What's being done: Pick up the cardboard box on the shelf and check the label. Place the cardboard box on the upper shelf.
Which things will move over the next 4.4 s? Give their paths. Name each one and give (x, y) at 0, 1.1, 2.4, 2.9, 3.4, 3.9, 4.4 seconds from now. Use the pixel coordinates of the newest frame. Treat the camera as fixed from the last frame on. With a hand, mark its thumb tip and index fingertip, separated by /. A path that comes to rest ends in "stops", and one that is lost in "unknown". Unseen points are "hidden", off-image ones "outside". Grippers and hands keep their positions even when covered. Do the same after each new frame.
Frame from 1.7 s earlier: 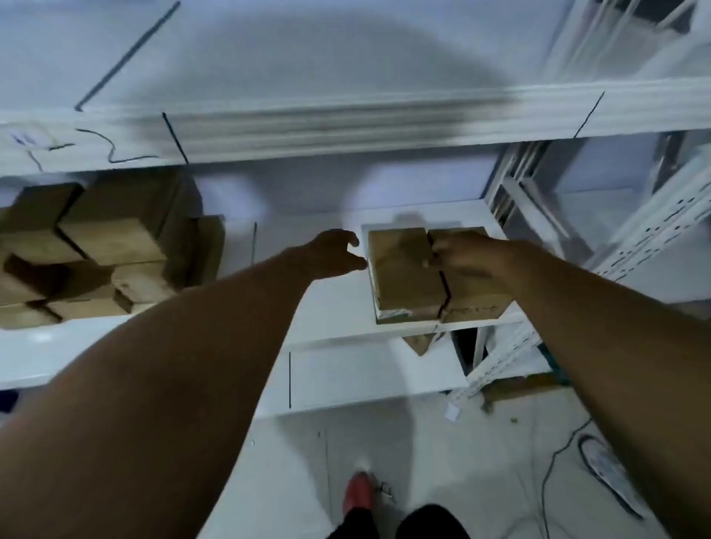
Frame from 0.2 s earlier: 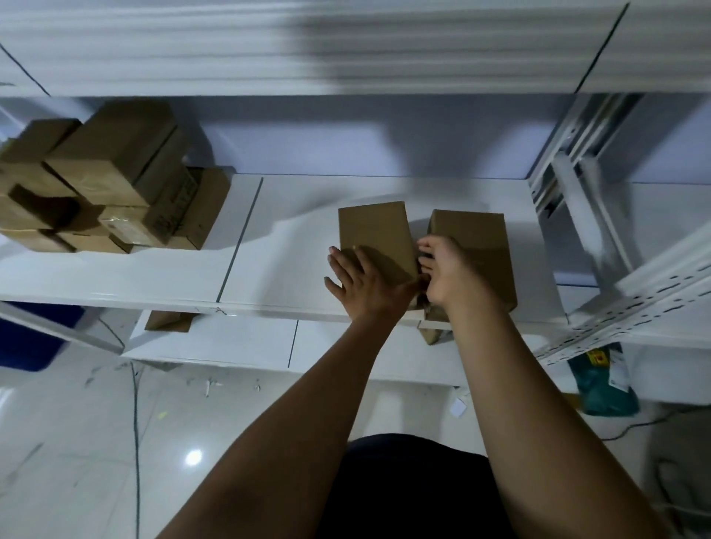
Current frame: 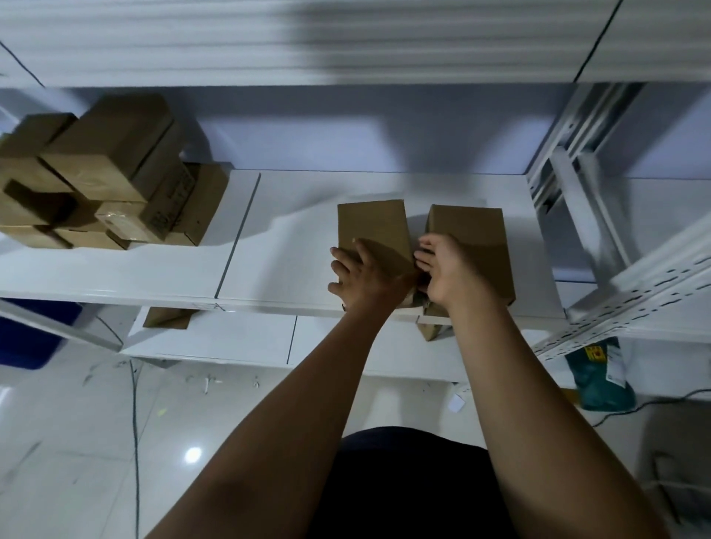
cardboard box with green and white tape: (375, 244) (362, 210) (382, 202) (378, 199) (362, 203) (221, 236) outside
left hand: (418, 279)/(352, 241) (314, 236)/(366, 231) (327, 246)/(332, 215) (312, 241)/(321, 208) (302, 251)/(314, 223) (164, 283)/(180, 253) outside
right hand: (419, 243)/(412, 244) (398, 210)/(386, 224) (420, 225)/(423, 184) (411, 212)/(422, 172) (396, 225)/(402, 188) (256, 242)/(263, 214) outside

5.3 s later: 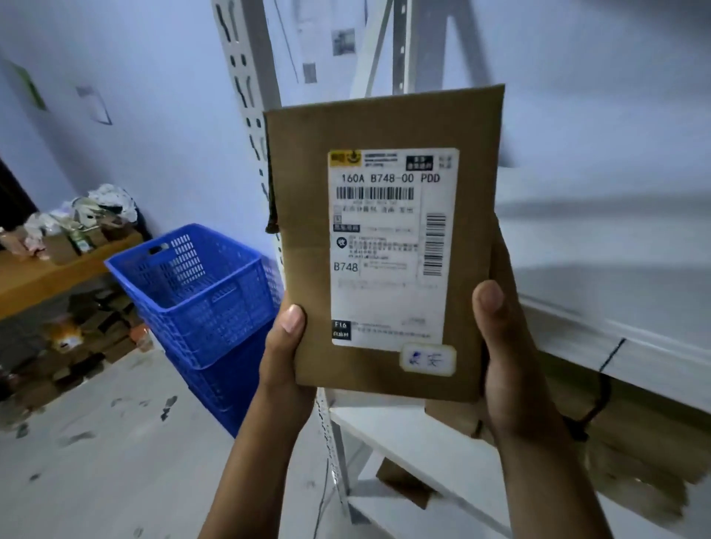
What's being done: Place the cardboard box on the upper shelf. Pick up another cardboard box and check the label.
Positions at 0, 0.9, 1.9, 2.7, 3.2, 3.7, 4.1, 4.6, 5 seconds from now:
cardboard box with green and white tape: (384, 244) (544, 140) (548, 143) (530, 192) (532, 207) (523, 209) (523, 209) hidden hidden
left hand: (321, 295)/(345, 267) (463, 175)/(483, 160) (456, 154)/(495, 177) (457, 146)/(498, 189) (461, 145)/(493, 205) (402, 124)/(421, 111) unknown
right hand: (472, 276)/(462, 216) (634, 144)/(584, 144) (655, 175)/(600, 162) (661, 170)/(588, 170) (648, 176)/(569, 182) outside/(666, 206) unknown

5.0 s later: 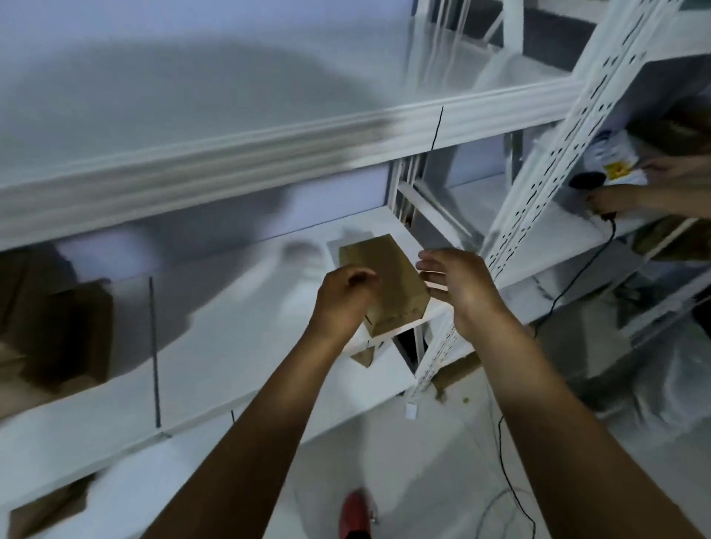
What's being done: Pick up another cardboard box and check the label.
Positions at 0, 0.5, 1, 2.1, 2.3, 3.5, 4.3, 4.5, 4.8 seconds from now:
cardboard box with handwritten numbers: (384, 283) (380, 285) (361, 260) (378, 238) (380, 233) (367, 236) (394, 245) (398, 250) (397, 261)
left hand: (372, 280)/(380, 278) (381, 288)/(353, 292) (377, 263)/(365, 272) (367, 257)/(372, 245) (387, 246)/(376, 223) (372, 247)/(362, 249) (389, 245)/(359, 223) (391, 268)/(359, 225) (390, 280)/(360, 231)
right hand: (428, 256)/(417, 258) (414, 264)/(415, 272) (393, 261)/(398, 260) (391, 252)/(408, 237) (392, 244)/(410, 245) (428, 228)/(409, 238) (460, 240)/(426, 220) (482, 227)/(428, 222) unknown

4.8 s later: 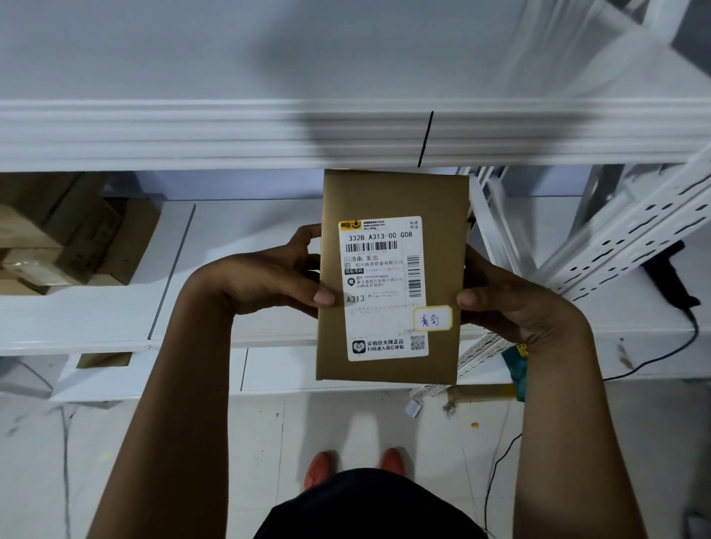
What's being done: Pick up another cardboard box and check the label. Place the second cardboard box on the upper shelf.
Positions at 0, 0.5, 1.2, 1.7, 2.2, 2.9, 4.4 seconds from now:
cardboard box with handwritten numbers: (392, 277) (396, 280) (390, 281) (387, 282) (361, 271) outside outside
left hand: (322, 311)/(342, 235) (319, 312)/(345, 240) (320, 313)/(344, 243) (317, 317)/(342, 245) (301, 260)/(318, 242) outside outside

